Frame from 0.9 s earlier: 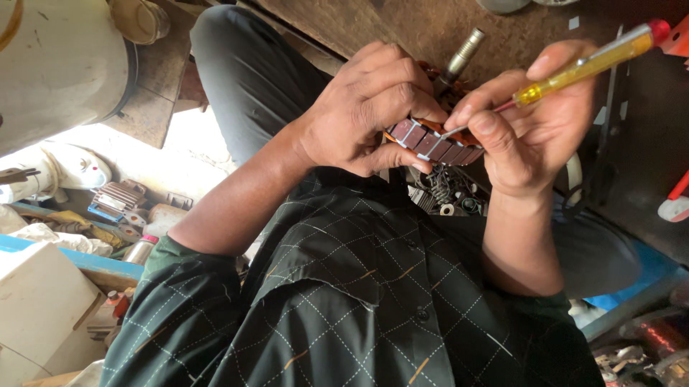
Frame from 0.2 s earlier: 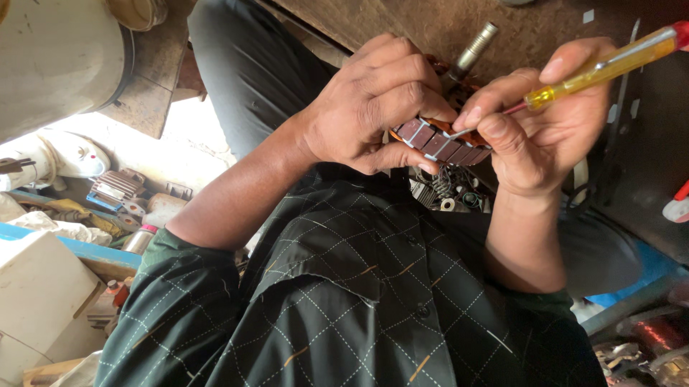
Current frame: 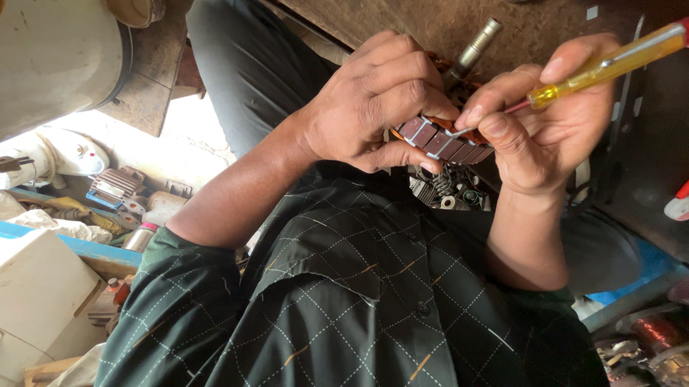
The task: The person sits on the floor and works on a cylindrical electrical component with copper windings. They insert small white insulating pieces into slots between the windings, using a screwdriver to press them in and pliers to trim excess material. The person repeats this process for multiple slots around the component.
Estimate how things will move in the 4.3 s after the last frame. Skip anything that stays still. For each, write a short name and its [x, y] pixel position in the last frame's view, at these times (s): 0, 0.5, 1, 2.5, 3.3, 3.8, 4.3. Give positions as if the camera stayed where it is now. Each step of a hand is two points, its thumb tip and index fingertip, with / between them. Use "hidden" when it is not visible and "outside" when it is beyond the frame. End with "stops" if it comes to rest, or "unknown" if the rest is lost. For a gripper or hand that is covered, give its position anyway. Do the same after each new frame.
copper-wound motor stator with metal shaft: [446, 127] [448, 124] [450, 129] [466, 120] [519, 61] [542, 64] [547, 63]
yellow screwdriver with red cap: [580, 81] [585, 75] [585, 84] [613, 94] [604, 76] hidden hidden
left hand: [428, 173]/[441, 116] [437, 170]/[450, 111] [437, 178]/[452, 113] [453, 172]/[469, 93] [502, 91]/[521, 25] [526, 97]/[557, 37] [528, 101]/[558, 36]
right hand: [491, 117]/[555, 70] [491, 116]/[559, 68] [498, 118]/[564, 71] [541, 109]/[598, 70] [590, 81]/[612, 82] [569, 82]/[562, 83] [556, 82]/[559, 79]

